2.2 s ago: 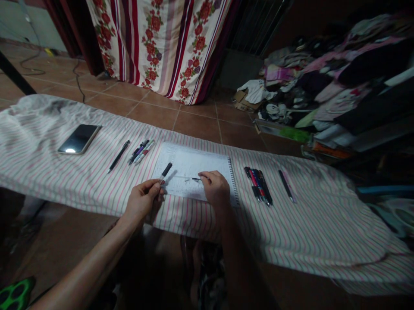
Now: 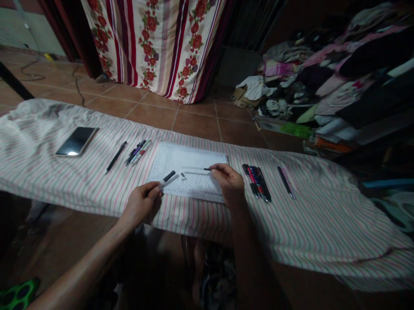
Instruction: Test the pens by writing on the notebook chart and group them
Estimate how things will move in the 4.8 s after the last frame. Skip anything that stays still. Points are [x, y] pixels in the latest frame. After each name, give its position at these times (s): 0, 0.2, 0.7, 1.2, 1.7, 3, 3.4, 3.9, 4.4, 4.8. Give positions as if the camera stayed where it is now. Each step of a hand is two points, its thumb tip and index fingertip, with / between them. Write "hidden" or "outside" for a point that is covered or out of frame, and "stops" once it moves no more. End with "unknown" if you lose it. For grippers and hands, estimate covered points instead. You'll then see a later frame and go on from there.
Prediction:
clear pen with black grip: [163, 182] [164, 183] [166, 185] [166, 186] [167, 187] [168, 187] [168, 187] [170, 188] [174, 191] [175, 191]
thin ink refill: [197, 169] [196, 172] [196, 175] [197, 176] [198, 177] [199, 177] [197, 177] [211, 173] [212, 171] [207, 171]
left hand: [163, 188]/[163, 185] [161, 189]/[161, 184] [162, 191]/[162, 186] [161, 190]/[163, 186] [161, 191]/[164, 187] [162, 190]/[165, 187] [164, 192]/[166, 188] [170, 192]/[171, 192] [174, 195]/[173, 196] [176, 196]/[174, 197]
right hand: [212, 170]/[211, 168] [212, 172]/[210, 171] [212, 174]/[209, 173] [213, 176]/[211, 174] [215, 177]/[212, 176] [212, 173]/[212, 173] [208, 171]/[209, 165] [222, 164]/[225, 162] [223, 162]/[221, 159] [217, 163]/[215, 159]

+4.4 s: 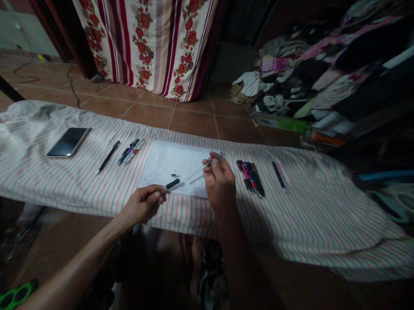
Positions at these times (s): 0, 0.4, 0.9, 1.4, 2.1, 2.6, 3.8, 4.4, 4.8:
clear pen with black grip: [166, 189] [167, 189] [166, 188] [166, 188] [167, 185] [155, 180] [157, 182] [166, 183] [167, 184]
thin ink refill: [202, 168] [197, 168] [197, 167] [197, 167] [179, 170] hidden hidden hidden hidden
left hand: [166, 193]/[165, 194] [167, 193]/[166, 195] [166, 193]/[167, 195] [166, 193]/[167, 195] [167, 192]/[169, 192] [156, 188]/[158, 188] [158, 190]/[160, 190] [167, 190]/[168, 191] [168, 190]/[169, 191]
right hand: [213, 159]/[212, 155] [207, 159]/[206, 155] [207, 159]/[206, 156] [207, 159]/[206, 156] [179, 172]/[177, 168] [183, 174]/[180, 171] [187, 168]/[187, 166] [191, 165]/[190, 163] [185, 166]/[183, 164]

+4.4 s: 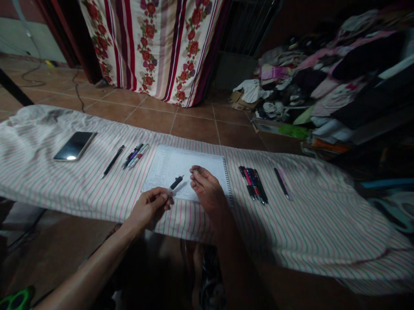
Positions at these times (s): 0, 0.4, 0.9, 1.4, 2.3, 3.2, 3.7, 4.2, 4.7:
clear pen with black grip: [171, 189] [172, 189] [172, 189] [171, 189] [170, 188] [163, 184] [156, 184] [155, 186] [165, 188]
small metal pen tip cone: [177, 178] [177, 178] [177, 178] [177, 178] [177, 178] [177, 178] [177, 177] [179, 170] [183, 172]
left hand: [172, 195]/[172, 197] [173, 195]/[173, 197] [173, 195]/[172, 198] [173, 195]/[172, 199] [173, 194]/[172, 195] [165, 191]/[166, 191] [157, 191]/[160, 191] [156, 192]/[158, 192] [167, 195]/[167, 196]
right hand: [195, 171]/[193, 169] [189, 172]/[187, 170] [189, 172]/[187, 169] [188, 173]/[186, 169] [182, 177]/[178, 172] [191, 174]/[188, 170] [179, 180]/[176, 177] [178, 174]/[180, 171] [186, 172]/[185, 168]

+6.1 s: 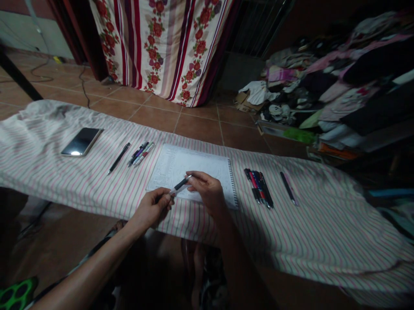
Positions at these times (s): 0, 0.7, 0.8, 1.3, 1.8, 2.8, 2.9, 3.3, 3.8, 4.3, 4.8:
left hand: [175, 196]/[174, 198] [173, 196]/[172, 196] [171, 196]/[172, 195] [165, 194]/[169, 190] [162, 195]/[170, 188] [165, 193]/[169, 190] [164, 194]/[168, 191] [164, 195]/[169, 193] [162, 195]/[168, 187] [164, 197]/[173, 190] [166, 194]/[169, 191]
right hand: [189, 177]/[186, 174] [187, 179]/[186, 177] [187, 179]/[186, 177] [185, 182]/[186, 182] [187, 179]/[192, 191] [188, 181]/[186, 177] [188, 182]/[185, 180] [188, 187]/[186, 183] [188, 182]/[192, 188] [189, 175]/[195, 195] [190, 179]/[187, 175]

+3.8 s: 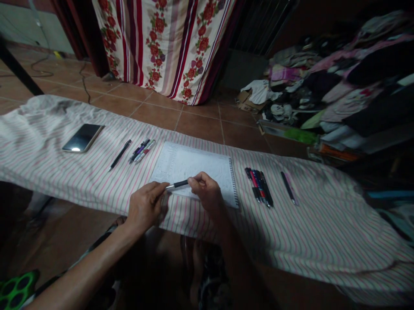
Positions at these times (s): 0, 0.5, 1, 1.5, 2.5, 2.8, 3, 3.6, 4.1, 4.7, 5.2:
clear pen with black grip: [173, 186] [175, 190] [173, 186] [175, 187] [175, 187] [176, 188] [175, 187] [176, 186] [178, 186] [178, 186] [181, 187]
small metal pen tip cone: [188, 180] [188, 178] [189, 177] hidden hidden hidden [190, 177] [191, 177] [191, 173] [191, 174] [194, 172]
left hand: [163, 192]/[169, 184] [166, 194]/[174, 187] [167, 191]/[170, 188] [168, 193]/[173, 187] [169, 193]/[172, 187] [171, 193]/[172, 189] [171, 192]/[174, 193] [172, 193]/[175, 190] [179, 194]/[181, 198] [177, 193]/[182, 196] [183, 192]/[185, 197]
right hand: [189, 180]/[193, 186] [190, 173]/[196, 192] [191, 176]/[188, 173] [189, 176]/[197, 187] [190, 176]/[193, 183] [191, 173]/[193, 184] [192, 174]/[188, 174] [191, 174]/[190, 176] [191, 174]/[188, 171] [192, 174]/[189, 172] [185, 178]/[181, 177]

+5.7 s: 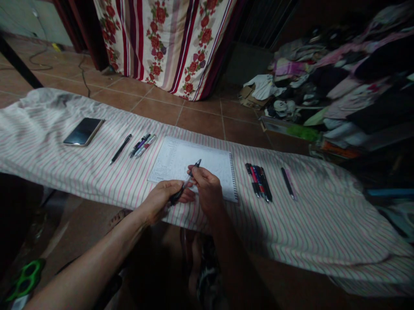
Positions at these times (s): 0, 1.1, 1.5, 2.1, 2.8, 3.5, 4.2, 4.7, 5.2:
clear pen with black grip: [185, 183] [173, 170] [172, 170] [176, 165] [206, 161] [204, 166] [194, 172] [193, 172] hidden
small metal pen tip cone: [200, 161] [168, 153] [164, 151] [155, 146] [186, 154] [180, 160] [176, 168] [176, 169] hidden
left hand: [188, 183]/[194, 189] [172, 171]/[179, 170] [171, 171]/[178, 170] [184, 171]/[186, 167] [185, 219]/[187, 226] [170, 195]/[178, 184] [174, 190]/[177, 187] stops
right hand: [192, 168]/[188, 169] [174, 188]/[175, 170] [173, 195]/[175, 166] [182, 177]/[183, 161] [234, 159]/[213, 159] [213, 153]/[198, 158] [181, 167]/[181, 167] [179, 168]/[178, 169] unknown

